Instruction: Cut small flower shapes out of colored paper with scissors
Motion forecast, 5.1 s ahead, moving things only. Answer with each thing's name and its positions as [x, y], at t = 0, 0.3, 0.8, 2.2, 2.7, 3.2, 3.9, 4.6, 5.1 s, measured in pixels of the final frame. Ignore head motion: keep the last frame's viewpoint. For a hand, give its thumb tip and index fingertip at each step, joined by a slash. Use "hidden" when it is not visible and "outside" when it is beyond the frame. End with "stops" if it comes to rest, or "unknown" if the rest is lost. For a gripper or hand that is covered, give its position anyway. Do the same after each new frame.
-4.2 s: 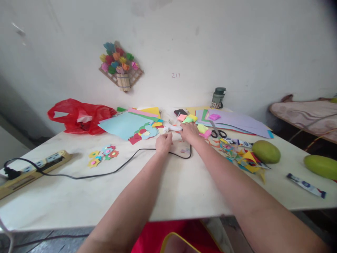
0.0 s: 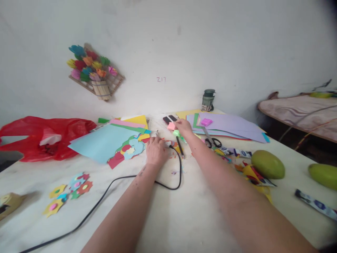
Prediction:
translucent hot glue stick: [171, 119] [179, 118] [186, 118] hidden hidden hidden hidden hidden hidden
right hand: [174, 123]/[174, 125] [182, 124]/[180, 122] [187, 115]/[185, 115] [173, 127]/[168, 128] [169, 130]/[161, 130] [171, 126]/[167, 126] [170, 130]/[167, 128] [148, 131]/[149, 129] [163, 123]/[165, 124]

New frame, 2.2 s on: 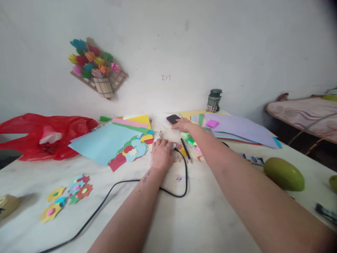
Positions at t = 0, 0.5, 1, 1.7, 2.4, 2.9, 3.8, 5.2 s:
left hand: [169, 152]/[173, 145] [169, 152]/[173, 145] [169, 153]/[174, 145] [169, 152]/[174, 146] [173, 149]/[176, 146] [169, 152]/[175, 146] [167, 151]/[174, 145] [162, 151]/[167, 149]
right hand: [177, 128]/[172, 129] [173, 131]/[164, 131] [174, 127]/[171, 127] [174, 131]/[171, 129] [151, 131]/[152, 129] [167, 124]/[168, 124] [175, 124]/[174, 122] [199, 153]/[194, 147]

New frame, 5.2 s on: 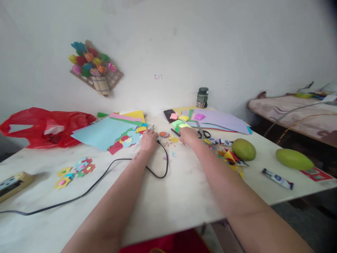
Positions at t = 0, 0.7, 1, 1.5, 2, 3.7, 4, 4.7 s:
black pencil: [177, 134] [176, 134] [173, 133] hidden hidden hidden [178, 142] [178, 142]
left hand: [154, 138]/[158, 138] [160, 137]/[157, 137] [159, 141]/[158, 140] [157, 143]/[157, 142] [156, 145]/[157, 141] [159, 135]/[156, 134] unknown
right hand: [184, 139]/[180, 136] [179, 134]/[180, 133] [175, 133]/[175, 134] [162, 134]/[167, 131] [164, 133]/[165, 130] [162, 132]/[165, 135] [169, 129]/[168, 132] [200, 133]/[203, 130]

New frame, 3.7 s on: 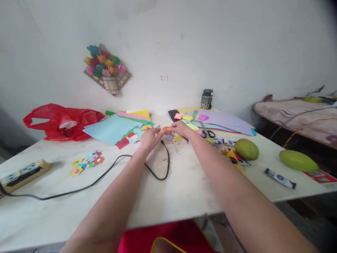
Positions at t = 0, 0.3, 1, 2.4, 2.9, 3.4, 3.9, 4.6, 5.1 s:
orange paper circle: [166, 130] [167, 130] [168, 131] [161, 133] [167, 137] [167, 134] [164, 133] stops
black-handled scissors: [206, 132] [206, 132] [204, 128] [183, 123] [176, 130] [177, 128] [179, 130] [176, 137] [176, 138]
right hand: [167, 130]/[169, 133] [173, 127]/[173, 130] [203, 132]/[206, 130] [178, 123]/[178, 122] [169, 133]/[170, 128] [170, 131]/[173, 126] [172, 130]/[174, 132] [173, 141]/[177, 143] [174, 140]/[179, 144]

